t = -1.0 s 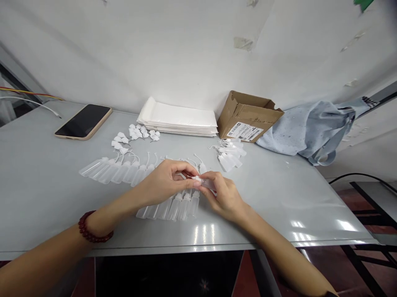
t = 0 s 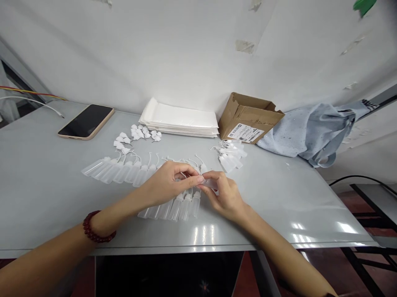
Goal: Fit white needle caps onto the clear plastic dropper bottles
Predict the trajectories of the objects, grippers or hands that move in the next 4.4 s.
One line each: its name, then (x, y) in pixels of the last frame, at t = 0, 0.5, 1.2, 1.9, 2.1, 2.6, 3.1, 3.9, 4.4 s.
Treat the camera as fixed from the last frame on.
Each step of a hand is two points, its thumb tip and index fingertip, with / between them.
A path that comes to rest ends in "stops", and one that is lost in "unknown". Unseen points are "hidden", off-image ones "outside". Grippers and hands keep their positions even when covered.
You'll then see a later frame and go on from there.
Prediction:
clear plastic dropper bottle: (210, 184) (211, 185) (211, 176) (230, 154) stops
clear plastic dropper bottle: (204, 169) (204, 169) (204, 169) (204, 169) (204, 169) (205, 177) (206, 174) (209, 174) (208, 179)
white needle cap: (202, 180) (201, 181) (202, 172) (222, 150) hidden hidden hidden hidden hidden
white needle cap: hidden hidden hidden hidden hidden (160, 142) (161, 144) (196, 170) (198, 174)
left hand: (206, 177)/(205, 186) (202, 181)/(202, 187) (199, 172)/(201, 174) (141, 129)/(142, 130) (153, 137)/(154, 136) (158, 141)/(159, 140) (162, 145)/(163, 143) (198, 171)/(201, 170) (201, 174)/(202, 177)
right hand: (201, 185)/(202, 179) (200, 187)/(205, 179) (206, 173)/(209, 171) (228, 156)/(227, 146) (226, 157)/(222, 149) (204, 169)/(198, 164) (205, 170)/(203, 166) (204, 173)/(206, 166) (202, 178)/(202, 173)

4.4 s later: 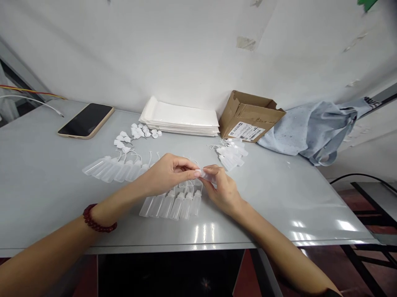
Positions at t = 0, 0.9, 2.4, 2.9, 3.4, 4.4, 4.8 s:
left hand: (202, 172)/(203, 175) (200, 179)/(202, 180) (200, 174)/(203, 177) (201, 179)/(203, 177) (202, 175)/(201, 172) (200, 172)/(195, 183) (201, 174)/(201, 173)
right hand: (203, 177)/(203, 172) (201, 183)/(192, 176) (200, 183)/(201, 176) (198, 184)/(203, 178) (198, 184)/(205, 172) stops

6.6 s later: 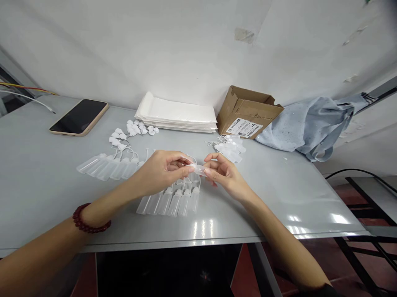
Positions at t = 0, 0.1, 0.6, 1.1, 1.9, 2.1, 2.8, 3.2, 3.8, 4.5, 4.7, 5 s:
clear plastic dropper bottle: (201, 170) (201, 166) (230, 145) (239, 150) (234, 149) stops
clear plastic dropper bottle: (194, 200) (194, 200) (194, 200) (194, 200) (194, 200) (194, 200) (194, 202) (199, 201) (201, 180) (201, 188) (202, 193) (200, 181)
white needle cap: (192, 167) (191, 164) (222, 140) (231, 145) hidden hidden hidden hidden hidden hidden hidden hidden
white needle cap: hidden hidden hidden hidden hidden hidden (144, 141) (169, 154) (197, 167) (196, 175) (196, 177) (195, 170)
left hand: (196, 169)/(196, 169) (194, 165)/(193, 166) (166, 141)/(168, 140) unknown
right hand: (204, 169)/(206, 164) (205, 167)/(207, 163) (229, 147)/(234, 146) (233, 146)/(236, 146) (202, 185)/(205, 187) (192, 210)/(196, 189) (185, 219)/(199, 194) (197, 215)/(200, 194) (200, 190)/(197, 167) (199, 194)/(190, 177) (202, 197)/(189, 183) (198, 188)/(194, 172)

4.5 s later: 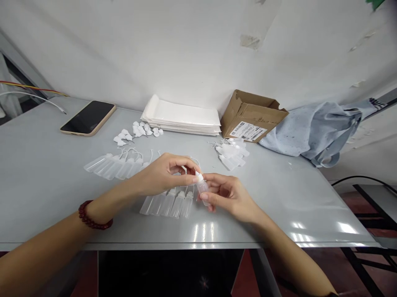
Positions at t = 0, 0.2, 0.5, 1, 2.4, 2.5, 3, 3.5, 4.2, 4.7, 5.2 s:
clear plastic dropper bottle: (203, 191) (204, 195) (203, 183) (205, 182) (210, 179) (210, 178) (210, 180) (210, 179) (227, 158) (241, 148) (238, 148)
white needle cap: (199, 177) (199, 180) (198, 172) (195, 178) (200, 177) (200, 176) (199, 175) (199, 177) (219, 154) (233, 143) hidden
left hand: (200, 179)/(201, 179) (198, 182)/(203, 181) (198, 172)/(192, 179) (197, 178)/(197, 181) (198, 178)/(200, 182) (200, 178)/(201, 180) (202, 174)/(193, 190) (200, 179)/(197, 187) (190, 159)/(190, 161) (172, 143)/(171, 144) (140, 131)/(139, 129)
right hand: (201, 197)/(193, 179) (204, 200)/(192, 185) (200, 190)/(197, 174) (201, 189)/(198, 175) (204, 184)/(198, 175) (205, 183)/(198, 173) (206, 183)/(201, 172) (205, 185)/(200, 168) (221, 160)/(226, 155) (239, 145)/(244, 144) (235, 151)/(234, 150)

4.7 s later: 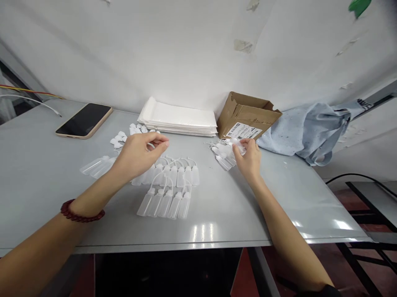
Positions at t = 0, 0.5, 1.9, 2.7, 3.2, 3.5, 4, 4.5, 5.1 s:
clear plastic dropper bottle: (184, 206) (184, 206) (184, 206) (192, 198) (200, 181) (207, 177) (207, 178) stops
white needle cap: hidden hidden (127, 139) (164, 145) (193, 163) (197, 166) (199, 170) (200, 171) (198, 174)
left hand: (169, 145)/(169, 145) (137, 133)/(136, 131) (126, 140)/(128, 138) (168, 147)/(165, 148) (197, 162)/(196, 164) (200, 165)/(201, 166) (203, 172)/(201, 170) (201, 173)/(205, 173) (198, 174)/(202, 170)
right hand: (235, 146)/(240, 144) (231, 152)/(231, 151) (181, 224)/(189, 194) (192, 215)/(190, 184) (200, 196)/(200, 169) (202, 182)/(199, 168) (200, 183)/(201, 169) (201, 182)/(202, 169) (198, 184)/(204, 170)

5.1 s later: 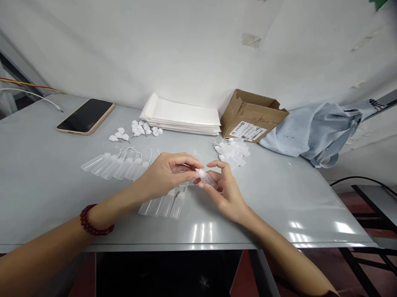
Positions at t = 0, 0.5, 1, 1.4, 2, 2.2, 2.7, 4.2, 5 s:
clear plastic dropper bottle: (208, 181) (209, 181) (210, 180) (209, 181) (209, 183) (209, 184) (209, 182) (205, 175) (244, 144)
white needle cap: (201, 173) (201, 174) (201, 173) (200, 176) (200, 176) (199, 177) (202, 180) (197, 172) (236, 138)
left hand: (201, 174)/(205, 170) (203, 174)/(202, 175) (201, 174)/(204, 171) (201, 174)/(202, 180) (202, 173)/(203, 179) (202, 175)/(198, 184) (204, 179)/(202, 187) (201, 171)/(200, 180) (172, 140)/(171, 144)
right hand: (201, 184)/(207, 169) (202, 183)/(207, 169) (201, 182)/(208, 169) (200, 184)/(206, 171) (200, 187)/(207, 174) (201, 187)/(205, 177) (203, 181)/(207, 182) (207, 172)/(206, 184) (241, 144)/(242, 143)

